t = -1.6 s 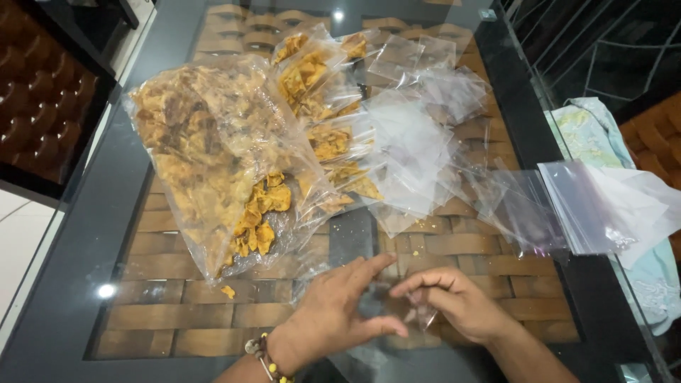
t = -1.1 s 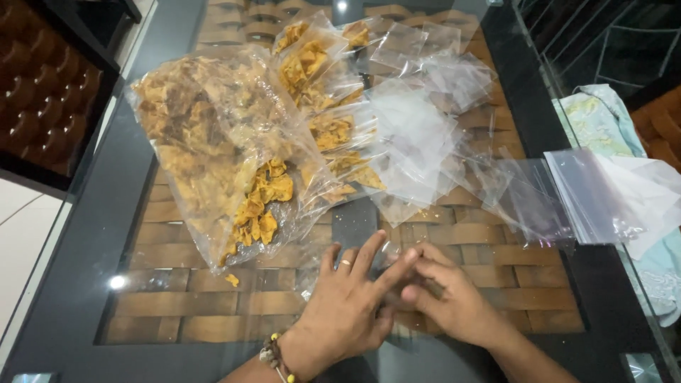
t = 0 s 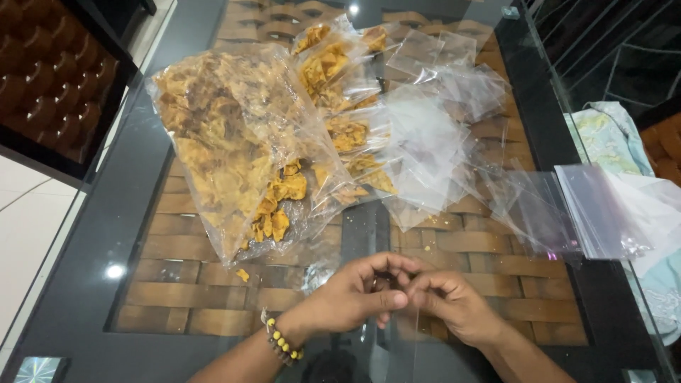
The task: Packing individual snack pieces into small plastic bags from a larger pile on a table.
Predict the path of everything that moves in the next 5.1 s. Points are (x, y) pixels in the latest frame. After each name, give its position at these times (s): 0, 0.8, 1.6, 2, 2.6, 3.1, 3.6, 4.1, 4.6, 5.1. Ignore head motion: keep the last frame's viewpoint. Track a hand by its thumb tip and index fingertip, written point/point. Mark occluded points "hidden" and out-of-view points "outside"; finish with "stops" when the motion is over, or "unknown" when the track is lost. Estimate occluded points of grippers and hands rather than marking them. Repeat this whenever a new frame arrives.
small clear plastic bag: (396, 300) (415, 293) (429, 252) (425, 256) (424, 255) (423, 251) (429, 246) (413, 275) (416, 270) (419, 270)
left hand: (406, 301)/(419, 271) (407, 309)/(414, 315) (392, 270)/(407, 234) (406, 304)/(410, 230) (407, 304)/(418, 259) (400, 296)/(420, 269) (397, 291)/(420, 249) (393, 303)/(426, 265) (401, 313)/(406, 263) (405, 319)/(380, 211)
right hand: (411, 295)/(402, 310) (449, 269)/(405, 263) (481, 242)/(469, 249) (470, 241)/(460, 256) (464, 238)/(459, 261) (465, 242)/(454, 253) (435, 278)/(471, 210) (405, 297)/(430, 237) (405, 296)/(435, 217) (412, 316)/(427, 223)

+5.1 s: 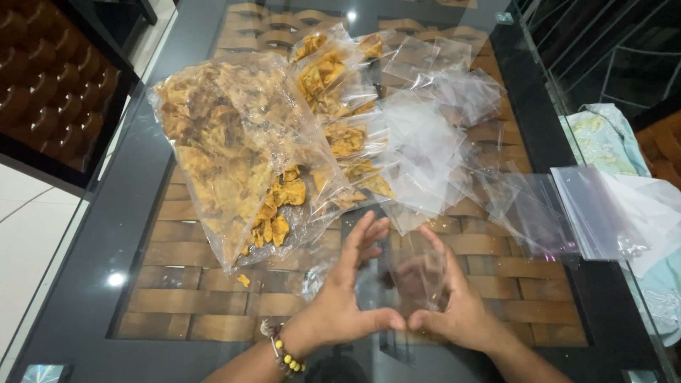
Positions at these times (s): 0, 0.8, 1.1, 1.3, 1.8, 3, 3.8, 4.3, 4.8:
small clear plastic bag: (415, 274) (409, 285) (409, 280) (410, 280) (414, 288) (419, 302) (413, 281) (414, 276) (404, 284)
left hand: (401, 324)/(375, 216) (434, 358)/(403, 246) (434, 350)/(401, 248) (434, 358)/(404, 244) (428, 340)/(405, 257) (392, 352)/(406, 273) (387, 329)/(405, 240) (387, 326)/(405, 238) (388, 317)/(403, 236)
right hand: (409, 321)/(423, 226) (430, 322)/(414, 238) (434, 306)/(415, 238) (422, 314)/(415, 235) (411, 333)/(417, 231) (441, 320)/(419, 309) (438, 292)/(419, 290) (438, 288)/(416, 285) (415, 326)/(393, 284)

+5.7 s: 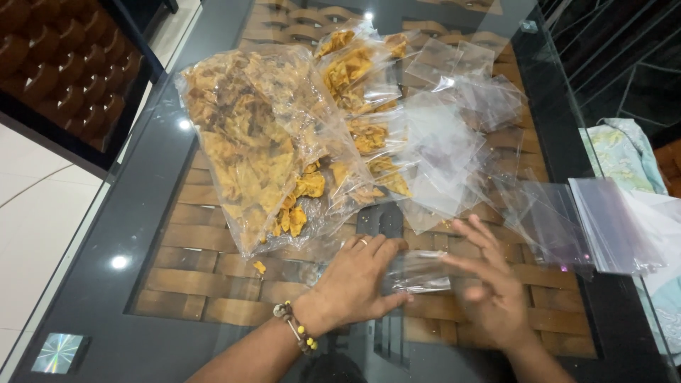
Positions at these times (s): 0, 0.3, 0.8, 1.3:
small clear plastic bag: (415, 273) (430, 297) (449, 361) (443, 345)
left hand: (412, 301)/(405, 250) (422, 328)/(424, 273) (422, 375)/(451, 323) (413, 360)/(437, 307)
right hand: (470, 291)/(443, 260) (493, 252)/(464, 239) (291, 229)/(265, 196) (332, 176)/(259, 149)

